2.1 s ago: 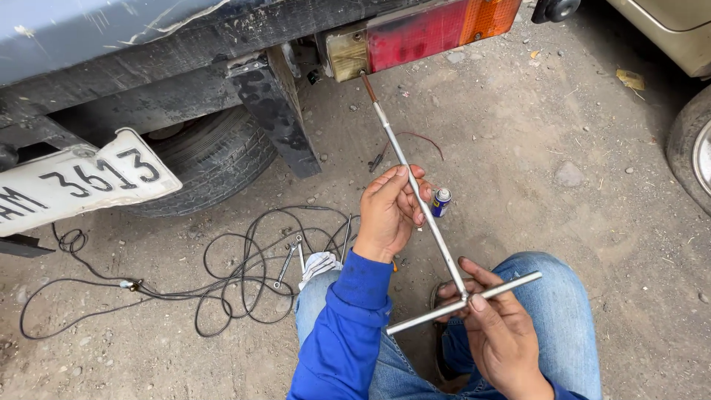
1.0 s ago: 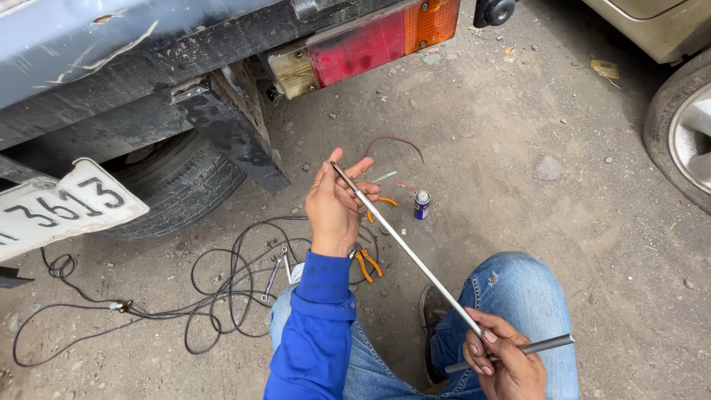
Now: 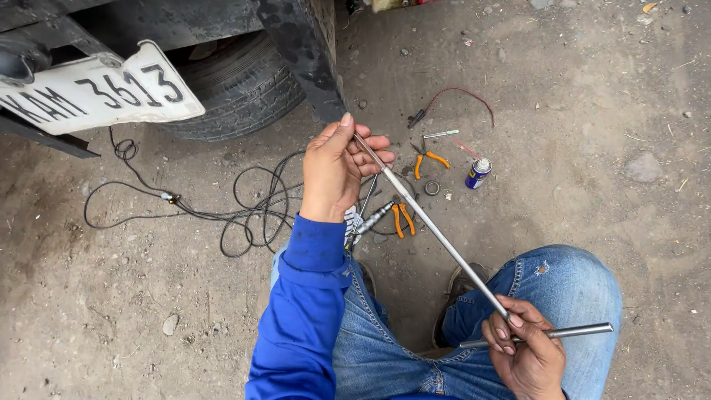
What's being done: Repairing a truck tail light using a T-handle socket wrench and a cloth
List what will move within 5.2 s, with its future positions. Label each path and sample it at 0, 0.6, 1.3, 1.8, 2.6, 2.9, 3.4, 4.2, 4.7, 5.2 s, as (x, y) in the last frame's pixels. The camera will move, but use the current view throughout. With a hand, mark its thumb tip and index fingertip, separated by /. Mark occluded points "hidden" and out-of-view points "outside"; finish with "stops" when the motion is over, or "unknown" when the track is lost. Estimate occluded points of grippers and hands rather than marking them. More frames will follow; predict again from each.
steel T-handle wrench: (435, 233) (452, 279) (410, 256) (496, 260) (616, 88) (614, 82) (620, 81) (673, 54) (649, 65) (644, 69)
white cloth with dark stripes: (351, 222) (336, 220) (296, 231) (419, 142) (611, 20) (608, 20) (608, 20) (626, 68) (637, 70) (604, 58)
left hand: (350, 118)/(367, 133) (327, 213)/(308, 213) (289, 208)/(292, 215) (423, 93)/(431, 98) outside outside outside outside outside outside/(628, 1)
right hand: (515, 322)/(502, 299) (526, 345)/(526, 349) (534, 330)/(514, 313) (568, 341)/(556, 315) (626, 228)/(634, 196) (628, 220)/(633, 189) (640, 220)/(637, 185) outside/(694, 133) (662, 220)/(686, 141) (629, 242)/(656, 155)

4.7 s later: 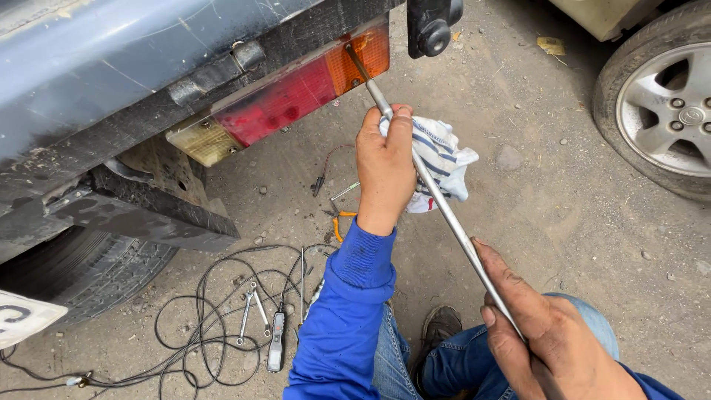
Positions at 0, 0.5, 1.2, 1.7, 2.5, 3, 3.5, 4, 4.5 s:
steel T-handle wrench: (428, 180) (425, 187) (434, 201) (443, 191) (458, 201) (430, 187) (441, 187) (539, 224) (455, 194)
white cloth with dark stripes: (434, 160) (402, 171) (498, 346) (522, 343) (532, 329) (462, 325) (476, 385) (490, 366) (412, 317)
left hand: (403, 113)/(408, 116) (405, 124)/(391, 136) outside/(530, 381) outside/(567, 389) outside/(563, 332) outside/(476, 316) outside/(581, 374) (574, 387)/(542, 373) (501, 334)/(490, 320)
right hand: (485, 321)/(474, 243) (481, 327)/(468, 244) (482, 344)/(468, 259) (494, 348)/(477, 281) (582, 381)/(623, 332) (524, 323)/(479, 262) (477, 354)/(454, 302) outside/(564, 385) (565, 328)/(546, 286)

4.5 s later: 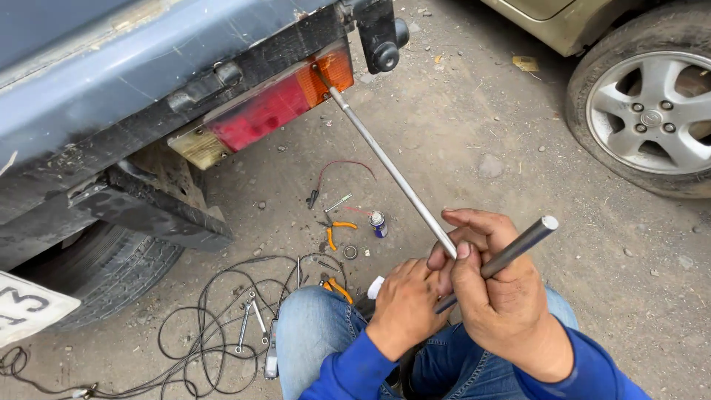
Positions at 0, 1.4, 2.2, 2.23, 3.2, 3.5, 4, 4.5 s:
steel T-handle wrench: (391, 169) (384, 165) (386, 166) (385, 163) (376, 160) (379, 155) (389, 161) (380, 161)
white cloth with dark stripes: (378, 289) (441, 304) (382, 287) (356, 278) (278, 336) stops
left hand: (446, 292)/(437, 281) (420, 289)/(443, 279) (393, 304)/(366, 281) (366, 287)/(346, 270) (284, 255)/(287, 246) (414, 183)/(429, 191) (406, 174)/(423, 188) (393, 171)/(414, 183)
right hand: (460, 254)/(447, 225) (446, 280)/(424, 213) (461, 240)/(430, 211) (463, 240)/(427, 210) (434, 287)/(424, 212) (445, 264)/(429, 203) (478, 278)/(465, 244) (467, 307)/(466, 267)

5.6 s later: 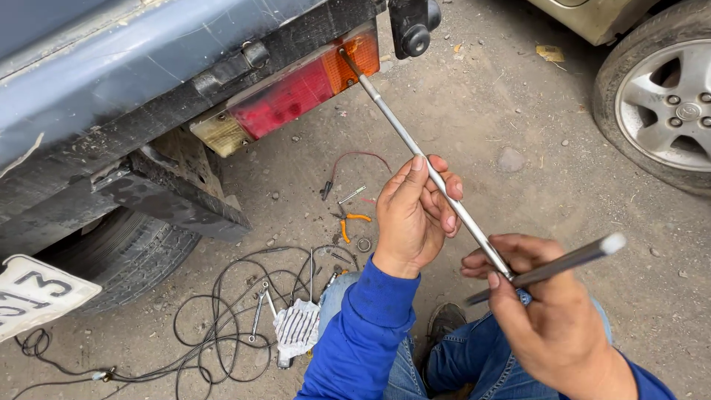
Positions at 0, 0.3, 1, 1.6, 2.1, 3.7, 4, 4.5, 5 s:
steel T-handle wrench: (419, 156) (413, 154) (416, 154) (421, 155) (429, 163) (436, 155) (415, 164) (418, 156) (416, 164)
left hand: (422, 160)/(446, 168) (410, 154)/(434, 163) (405, 151)/(429, 156) (408, 150)/(433, 155) (479, 315)/(461, 277) (454, 237)/(480, 224) (449, 221)/(465, 239) (460, 320)/(457, 305) (469, 226)/(494, 214)
right hand: (499, 288)/(494, 253) (518, 321)/(531, 288) (493, 293)/(473, 245) (477, 275)/(445, 219) (491, 264)/(463, 200) (451, 349)/(438, 318) (541, 370)/(524, 327) (496, 250)/(524, 231) (459, 278)/(425, 257)

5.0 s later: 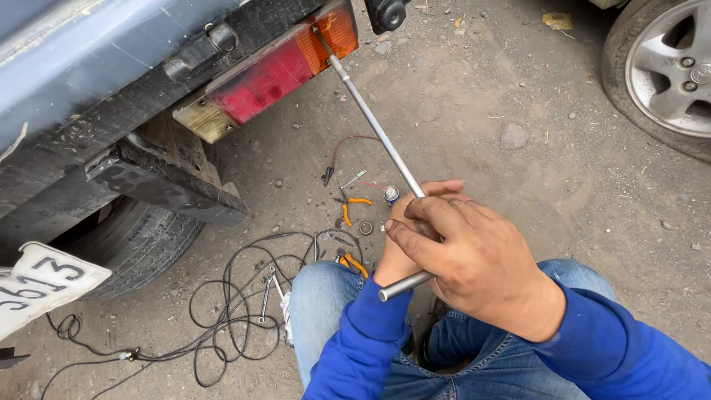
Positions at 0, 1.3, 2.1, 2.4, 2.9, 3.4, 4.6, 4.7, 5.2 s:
steel T-handle wrench: (381, 136) (383, 136) (372, 127) (370, 140) (382, 114) (385, 129) (395, 128) (400, 129) (387, 131)
left hand: (439, 196)/(466, 183) (431, 282)/(414, 263) (424, 248)/(397, 264) (414, 287)/(383, 282) (502, 241)/(477, 248) (522, 226)/(493, 196) (529, 222)/(501, 176) (533, 221)/(496, 174) (475, 258)/(458, 244)
right hand: (423, 246)/(389, 226) (431, 271)/(428, 249) (531, 238)/(520, 219) (527, 206)/(470, 184) (417, 244)/(390, 238) (575, 233)/(555, 190) (592, 262)/(580, 225) (567, 240)/(561, 209) (517, 233)/(520, 221)

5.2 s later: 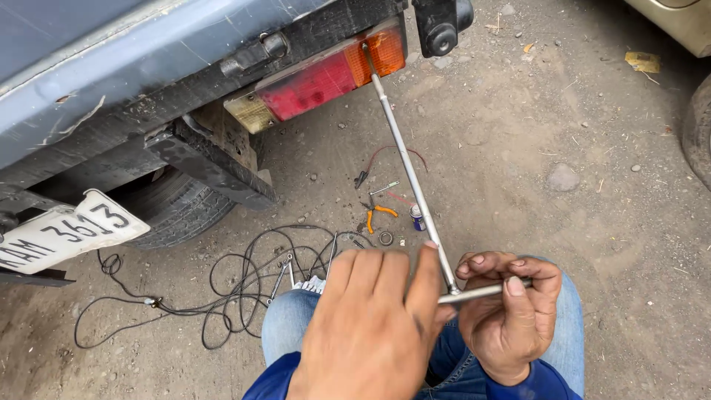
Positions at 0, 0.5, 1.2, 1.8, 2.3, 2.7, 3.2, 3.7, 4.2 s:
steel T-handle wrench: (404, 156) (400, 165) (398, 165) (398, 160) (406, 161) (407, 161) (409, 167) (402, 162) (407, 174)
left hand: (456, 298)/(445, 280) (524, 265)/(533, 263) (465, 394)/(430, 316) (524, 275)/(538, 267) (533, 294)/(500, 217) (425, 299)/(425, 274) (538, 262)/(552, 239) outside/(479, 351) (529, 282)/(544, 262)
right hand: (516, 282)/(521, 270) (373, 347)/(355, 347) (525, 281)/(510, 274) (350, 325)/(343, 320) (546, 286)/(511, 267) (538, 281)/(511, 279) (413, 396)/(402, 350) (535, 290)/(529, 282) (357, 333)/(342, 328)

